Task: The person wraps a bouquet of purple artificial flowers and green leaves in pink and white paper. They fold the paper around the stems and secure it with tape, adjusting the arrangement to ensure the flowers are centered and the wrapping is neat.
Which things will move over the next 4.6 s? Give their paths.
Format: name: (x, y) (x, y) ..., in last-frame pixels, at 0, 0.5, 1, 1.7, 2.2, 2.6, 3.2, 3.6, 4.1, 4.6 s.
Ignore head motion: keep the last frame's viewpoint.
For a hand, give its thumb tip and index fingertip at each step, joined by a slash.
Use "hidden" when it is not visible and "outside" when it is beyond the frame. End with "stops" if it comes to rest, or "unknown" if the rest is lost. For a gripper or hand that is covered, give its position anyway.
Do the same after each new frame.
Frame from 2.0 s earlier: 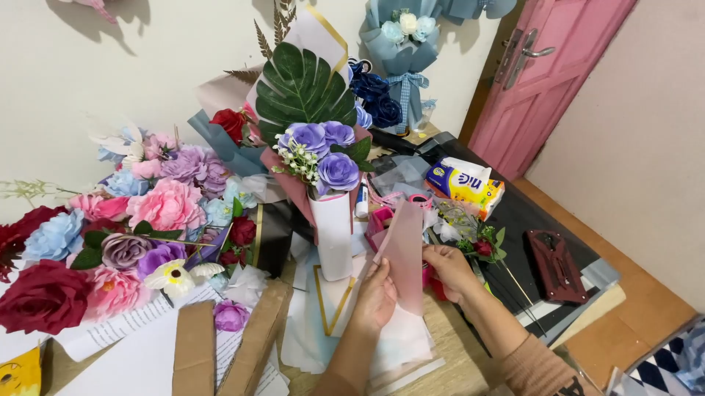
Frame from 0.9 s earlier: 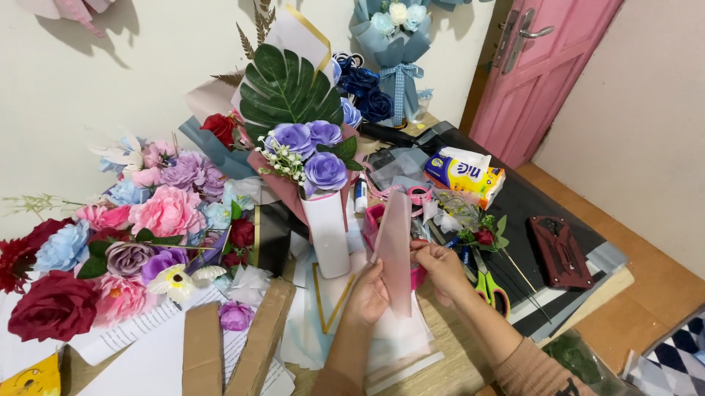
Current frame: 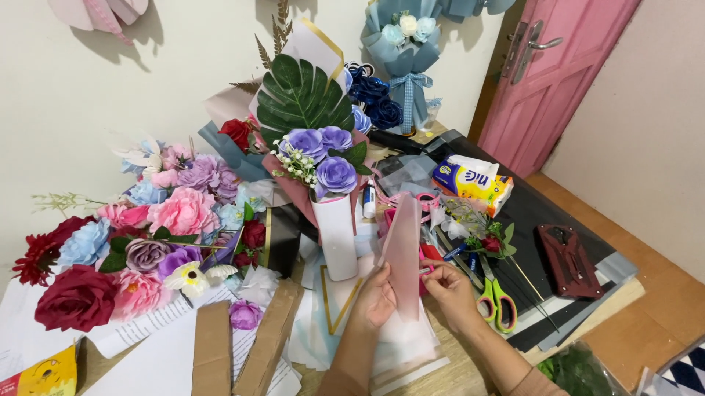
folded pink wrapping paper sheet: (403, 255) (404, 256) (408, 256) (423, 346) (423, 346) (423, 346) (423, 346) (423, 346) (423, 346) (356, 289)
strip of clear tape: (424, 267) (425, 268) (431, 275) (399, 286) (399, 290) (403, 293) (407, 299) (402, 303) (405, 305) hidden
left hand: (388, 261)/(395, 253) (388, 261)/(394, 254) (387, 260)/(393, 251) (399, 289)/(406, 281) (400, 299)/(410, 295) (403, 303)/(414, 299) (409, 305)/(413, 305) (403, 310)/(408, 307) (388, 308)/(391, 310) (314, 295)/(322, 292)
right hand: (425, 280)/(423, 285) (427, 280)/(428, 286) (433, 285)/(431, 287) (408, 290)/(400, 298) (404, 286)/(399, 296) (406, 292)/(402, 299) (411, 299)/(404, 304) (412, 301)/(404, 298) (428, 309)/(430, 276) (369, 320)/(396, 247)

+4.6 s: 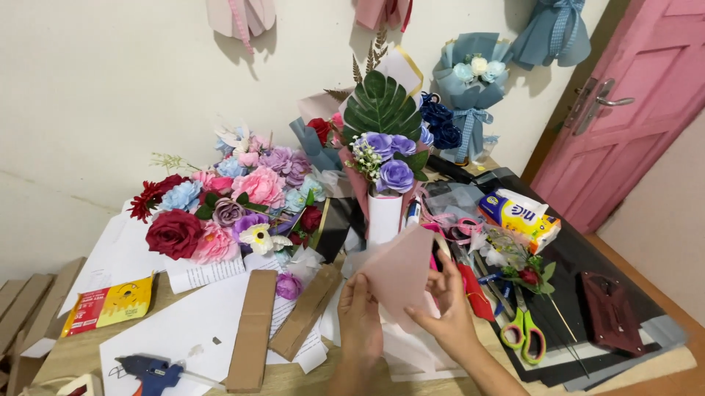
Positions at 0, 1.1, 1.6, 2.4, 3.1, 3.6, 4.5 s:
purple rose bouquet with green leaf: (388, 163) (387, 167) (388, 163) (409, 170) (423, 179) stops
folded pink wrapping paper sheet: (401, 275) (361, 223) (360, 218) (379, 226) (392, 237) stops
left hand: (359, 278)/(366, 278) (351, 225)/(353, 223) (353, 221)/(358, 218) (359, 228)/(363, 228) (371, 230)/(376, 232) (367, 226)/(373, 232) (373, 225)/(383, 223)
right hand: (406, 308)/(442, 250) (366, 247)/(370, 237) (365, 243)/(373, 235) (385, 248)/(391, 244) (395, 253)/(403, 248) (397, 255)/(403, 256) (394, 255)/(400, 257)

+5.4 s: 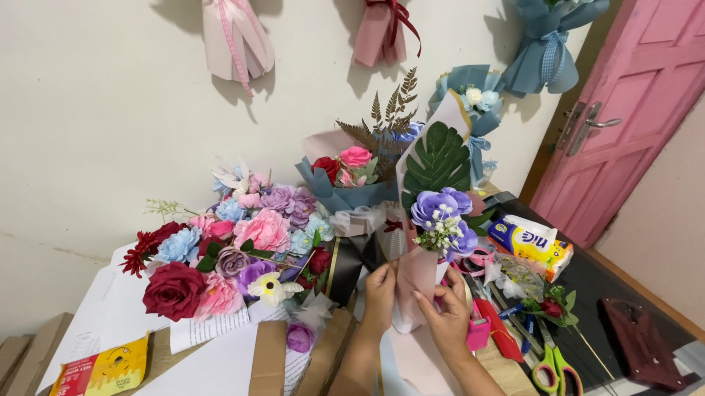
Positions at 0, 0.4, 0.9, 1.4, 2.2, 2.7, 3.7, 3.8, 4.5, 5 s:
purple rose bouquet with green leaf: (438, 218) (443, 218) (425, 217) (424, 218) (418, 220) (409, 218) (436, 224) (440, 224) (456, 226) (457, 228)
folded pink wrapping paper sheet: (415, 278) (418, 276) (408, 270) (407, 269) (402, 268) (398, 267) (413, 273) (416, 273) (431, 267) (432, 270)
left hand: (395, 263)/(405, 267) (397, 280)/(411, 261) (423, 295)/(406, 261) (425, 298)/(408, 265) (429, 290)/(411, 261) (422, 287)/(405, 262) (434, 297)/(423, 279) (438, 296)/(429, 278) (452, 286)/(446, 270) (446, 290)/(445, 276)
right hand: (418, 295)/(424, 297) (419, 294)/(426, 295) (421, 299)/(425, 287) (426, 294)/(425, 288) (427, 295)/(427, 285) (436, 299)/(437, 280) (476, 306)/(474, 311) (475, 306)/(472, 310) (482, 313)/(483, 305) (483, 329)/(485, 335)

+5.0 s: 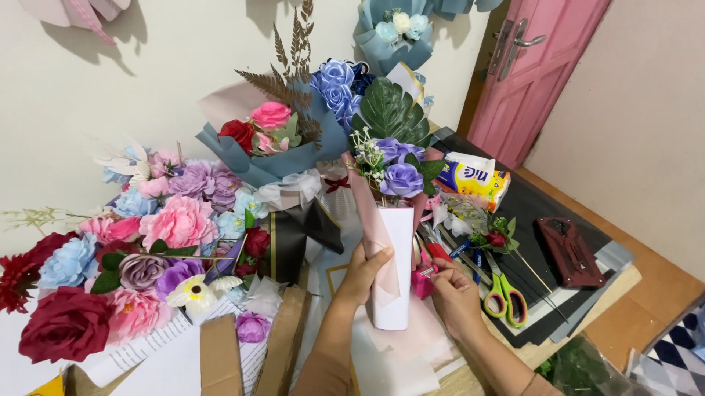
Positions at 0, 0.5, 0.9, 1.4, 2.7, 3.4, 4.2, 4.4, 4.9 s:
purple rose bouquet with green leaf: (394, 181) (398, 182) (396, 183) (408, 178) (397, 171) (406, 178) (329, 183) (321, 182) (314, 187)
folded pink wrapping paper sheet: (374, 231) (375, 232) (372, 232) (378, 224) (378, 226) (374, 234) (316, 227) (313, 227) (308, 236)
strip of clear tape: (427, 266) (431, 270) (441, 270) (402, 256) (401, 244) (407, 251) hidden hidden hidden
left hand: (390, 250)/(389, 234) (391, 249)/(391, 232) (390, 251)/(387, 234) (405, 256)/(383, 237) (401, 253)/(374, 233) (395, 257)/(381, 232) (346, 249)/(324, 220) (344, 255)/(318, 224) (337, 261)/(296, 224)
right hand: (432, 277)/(434, 283) (433, 278)/(434, 281) (444, 274)/(445, 278) (411, 259)/(410, 258) (401, 247)/(411, 231) (413, 254)/(433, 238) (339, 261)/(335, 215) (337, 259)/(332, 213) (340, 269)/(345, 207)

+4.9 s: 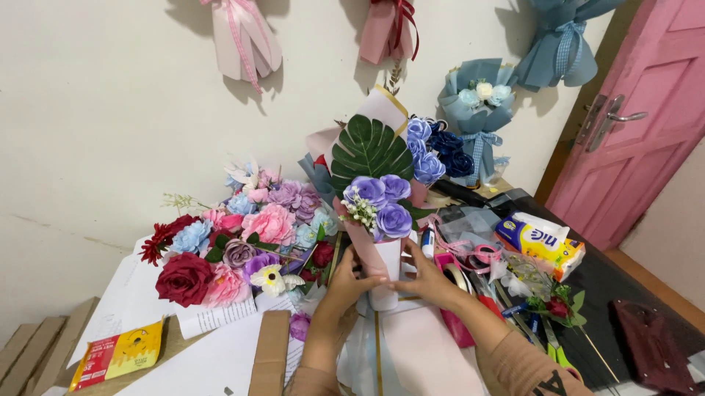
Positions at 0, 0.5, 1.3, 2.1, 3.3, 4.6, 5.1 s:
purple rose bouquet with green leaf: (380, 207) (403, 197) stops
folded pink wrapping paper sheet: (367, 255) (383, 248) stops
small pale pink paper sheet: (425, 348) (425, 348) (476, 328) (463, 271) (428, 313) (426, 305) (424, 324)
gold-edged white paper sheet: (392, 369) (392, 369) (392, 369) (428, 332) (413, 332) (416, 317) (411, 339)
left hand: (387, 283)/(359, 244) (367, 279)/(342, 256) (376, 390)/(374, 367) (389, 394)/(396, 375) (403, 382)/(394, 392) (419, 389)/(432, 383) outside/(439, 384)
right hand: (389, 291)/(403, 239) (457, 362)/(446, 346) (509, 373)/(505, 353) (492, 341)/(476, 327) (451, 359)/(427, 348) (446, 340)/(430, 321) (446, 351)/(428, 335)

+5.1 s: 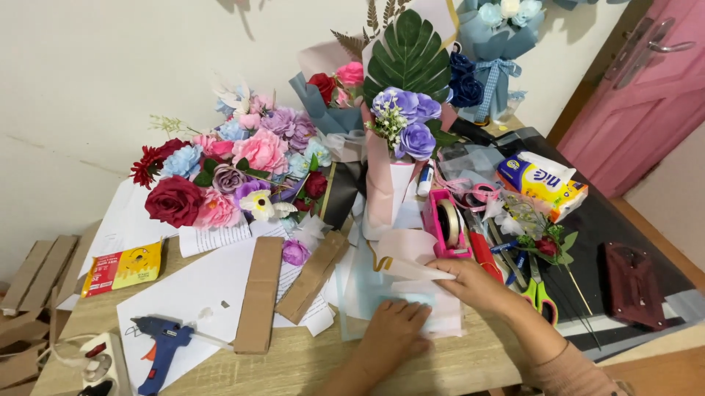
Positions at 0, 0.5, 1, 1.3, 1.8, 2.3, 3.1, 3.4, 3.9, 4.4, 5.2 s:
small pale pink paper sheet: (412, 251) (428, 244) (432, 237) (436, 236) (438, 233) (445, 217) (474, 217) (493, 218) (389, 333) (410, 309) (409, 311)
gold-edged white paper sheet: (399, 266) (410, 245) (412, 238) (415, 238) (412, 242) (417, 231) (436, 230) (445, 228) (384, 360) (401, 335) (400, 342)
translucent pinkish paper sheet: (432, 308) (421, 301) (420, 300) (421, 299) (416, 319) (413, 330) (395, 360) (365, 377) (318, 366) (270, 354) (335, 368)
bluish white paper sheet: hidden (413, 266) (416, 262) (417, 267) (429, 269) (431, 264) (432, 271) (439, 265) (417, 247) stops
left hand: (425, 345)/(426, 311) (426, 346)/(412, 336) (399, 308)/(394, 283) (396, 320)/(404, 299) (392, 328)/(399, 296) (385, 339)/(390, 306) (359, 371)/(362, 335) (329, 389)/(340, 351) unknown
right hand: (436, 282)/(420, 267) (446, 262)/(432, 252) (449, 253)/(438, 243) (456, 252)/(440, 240) (465, 254)/(447, 234) (468, 241)/(453, 226) (482, 238)/(472, 231) (502, 242)/(492, 223) (423, 383)/(406, 371) (437, 342)/(425, 335) (403, 346)/(391, 299)

